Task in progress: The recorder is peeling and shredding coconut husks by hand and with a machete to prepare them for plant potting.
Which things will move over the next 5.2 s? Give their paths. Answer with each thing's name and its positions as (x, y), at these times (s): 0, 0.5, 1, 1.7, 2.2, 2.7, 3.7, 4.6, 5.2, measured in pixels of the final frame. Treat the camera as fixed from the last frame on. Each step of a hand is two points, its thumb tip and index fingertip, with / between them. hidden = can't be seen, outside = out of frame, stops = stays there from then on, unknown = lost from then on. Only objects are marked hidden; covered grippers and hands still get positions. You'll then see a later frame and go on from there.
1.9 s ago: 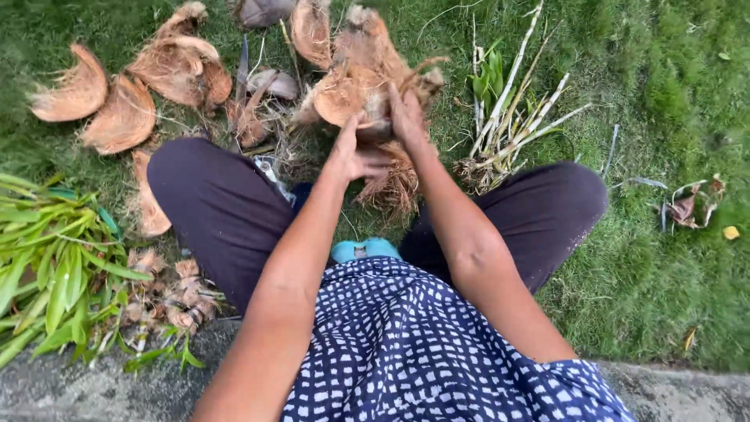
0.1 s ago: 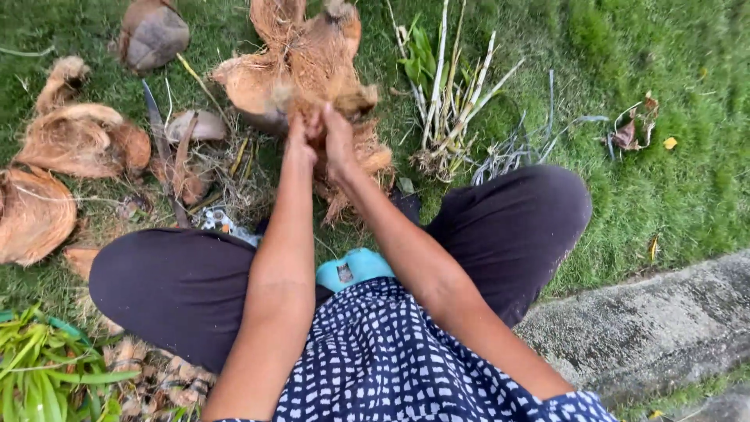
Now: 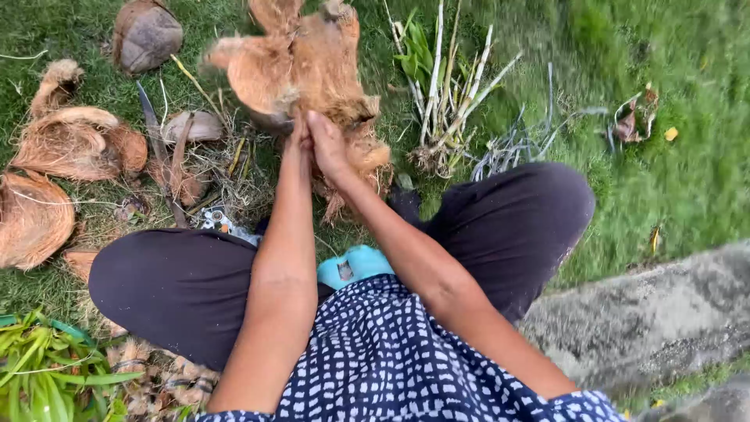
large split coconut husk: (299, 68) (251, 66) (278, 67) (272, 103) (283, 111) (283, 111) (282, 117) (271, 122) (261, 121)
left hand: (292, 99)/(308, 103) (289, 100)/(307, 105) (276, 111)/(281, 134) (266, 146)/(266, 160) (271, 155)/(254, 155) (270, 144)/(266, 151) (277, 159)/(275, 169) (312, 141)/(278, 140) (304, 130)/(282, 133)
right hand: (313, 108)/(307, 130) (287, 141)/(286, 148) (362, 94)/(374, 76) (278, 164)/(284, 142) (280, 157)/(276, 140) (284, 151)/(283, 134) (313, 146)/(329, 128) (315, 139)/(307, 136) (302, 133)/(295, 129)

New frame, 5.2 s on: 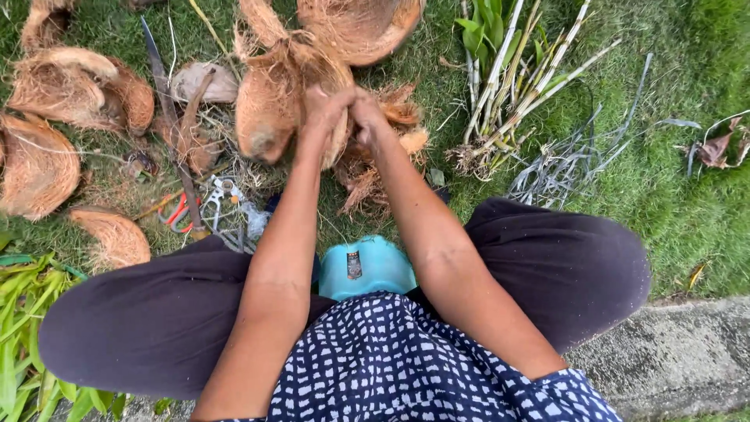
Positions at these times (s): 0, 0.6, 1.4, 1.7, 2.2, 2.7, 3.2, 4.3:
large split coconut husk: (307, 76) (304, 54) (311, 16) (335, 40) (313, 34) (326, 29) (320, 55) (317, 86)
left hand: (354, 98)/(327, 94) (364, 90)/(358, 83) (395, 128)/(396, 103) (318, 68)/(338, 59) (338, 57)/(298, 39) (301, 40)/(290, 59) (324, 42)/(305, 46) (329, 137)/(312, 101)
right hand: (349, 98)/(341, 91) (349, 66)/(345, 61) (347, 22)/(343, 32) (361, 58)/(362, 66) (339, 64)/(319, 76) (328, 85)/(347, 77) (342, 89)/(330, 96) (328, 122)/(336, 120)

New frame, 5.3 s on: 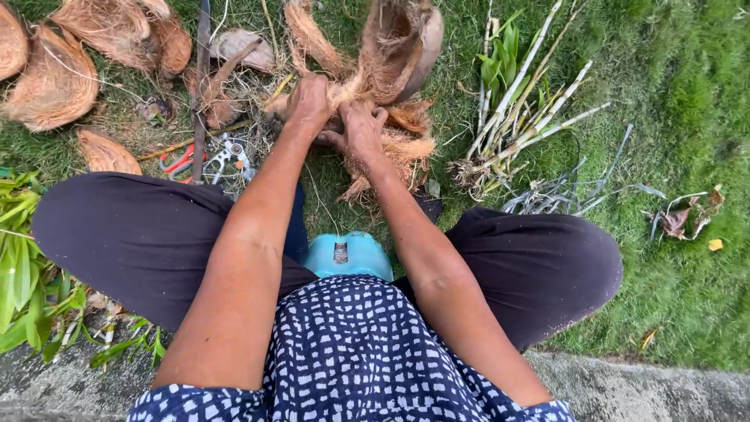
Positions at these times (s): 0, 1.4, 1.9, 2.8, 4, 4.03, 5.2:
large split coconut husk: (349, 76) (359, 39) (367, 38) (396, 33) (546, 29) (546, 29) (408, 73)
left hand: (322, 103)/(327, 92) outside/(322, 14) (340, 4)/(331, 18) outside (377, 91)/(365, 83) (380, 99)/(368, 90) (361, 137)/(358, 110)
right hand: (323, 140)/(339, 118) (316, 65)/(332, 73) (337, 62)/(345, 68) (350, 57)/(366, 61) (696, 71)/(659, 27) (698, 72)/(662, 22) (395, 108)/(388, 113)

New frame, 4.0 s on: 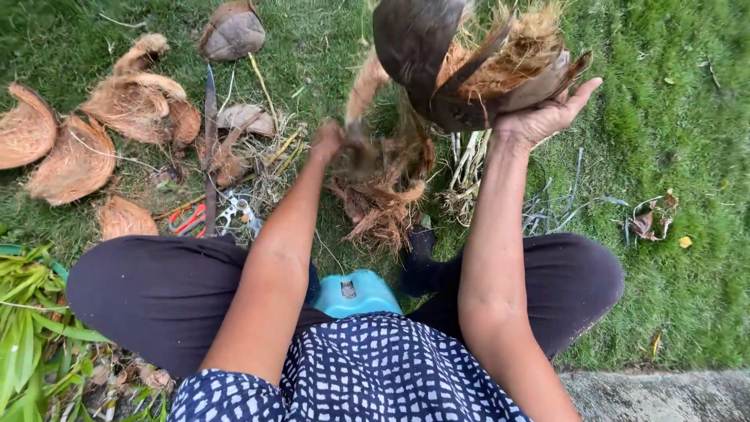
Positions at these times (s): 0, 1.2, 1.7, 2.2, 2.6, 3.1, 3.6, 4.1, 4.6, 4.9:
large split coconut husk: (475, 68) (374, 118) (375, 120) (374, 128) (379, 129) (379, 130) (379, 128) (378, 126) (376, 125) (368, 126)
left hand: (353, 143)/(341, 137) (338, 178)/(333, 154) (341, 185)/(338, 157) (336, 164)/(328, 165) (345, 171)/(325, 160) (339, 159)/(330, 156) (336, 157)/(326, 152) (335, 158)/(325, 151) (332, 160)/(319, 156) (333, 174)/(329, 177)
right hand: (599, 86)/(564, 53) (365, 149)/(360, 154) (339, 149)/(341, 160) (347, 155)/(348, 166) (343, 156)/(355, 162) (347, 162)/(352, 165) (346, 159)/(357, 154) (357, 133)/(368, 133) (358, 138)/(361, 136) (353, 143)/(345, 147)

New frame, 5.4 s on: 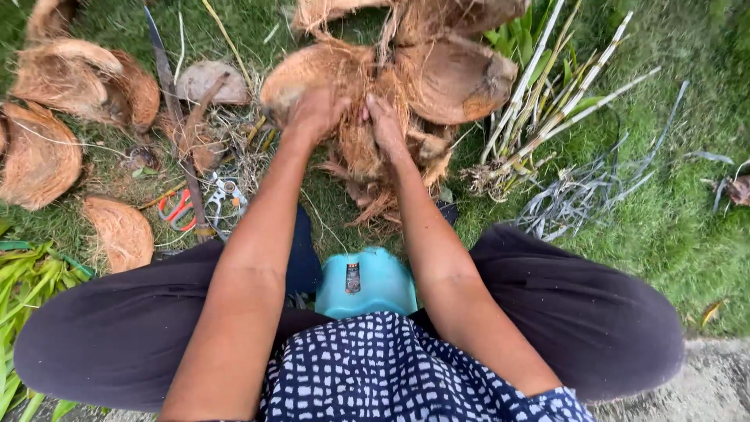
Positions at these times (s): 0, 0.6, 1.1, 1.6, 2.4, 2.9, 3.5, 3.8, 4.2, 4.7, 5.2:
large split coconut husk: (381, 76) (383, 78) (382, 79) (383, 78) (391, 82) (399, 68) (388, 68) (399, 64) (379, 76) (375, 81) (375, 91)
left hand: (339, 104)/(334, 105) (361, 96)/(347, 108) (359, 98)/(346, 108) (360, 120)/(361, 99) (360, 145)/(363, 88) (368, 108)/(362, 84) (381, 133)/(361, 112) (378, 117)/(343, 91) (373, 145)/(368, 132) (390, 122)/(362, 96) (378, 135)/(352, 119)
right hand: (369, 91)/(363, 109) (375, 98)/(376, 120) (380, 97)/(370, 98) (405, 117)/(394, 95) (391, 129)/(414, 96) (404, 130)/(377, 121) (392, 149)/(385, 138) (407, 152)/(397, 135) (397, 149)/(403, 144) (418, 120)/(419, 87) (410, 124)/(388, 101)

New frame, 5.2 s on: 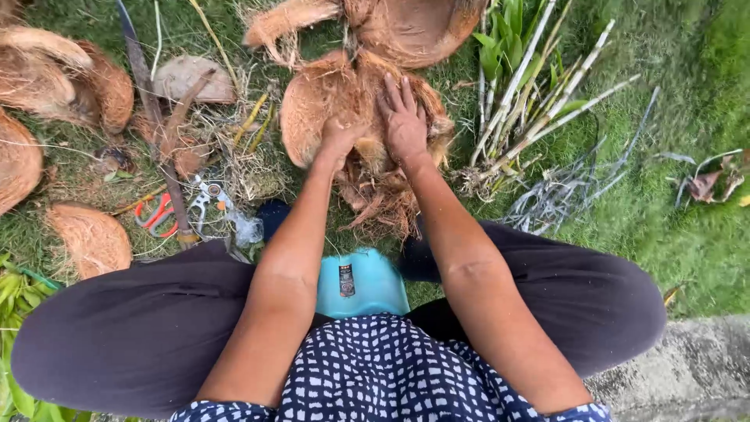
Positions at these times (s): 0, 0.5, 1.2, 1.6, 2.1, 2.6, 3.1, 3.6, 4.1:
left hand: (367, 131)/(340, 115) (364, 131)/(363, 116) (358, 120)/(346, 115) (348, 114)/(347, 118) (367, 117)/(349, 131) (369, 116)/(349, 125) (369, 119)/(351, 123) (369, 109)/(351, 118) (379, 83)/(380, 84)
right hand: (397, 121)/(375, 98) (362, 99)/(377, 96) (363, 124)/(383, 124) (380, 128)/(386, 136) (366, 129)/(382, 119) (388, 117)/(384, 127) (395, 135)/(391, 147) (411, 119)/(409, 141) (402, 107)/(402, 117)

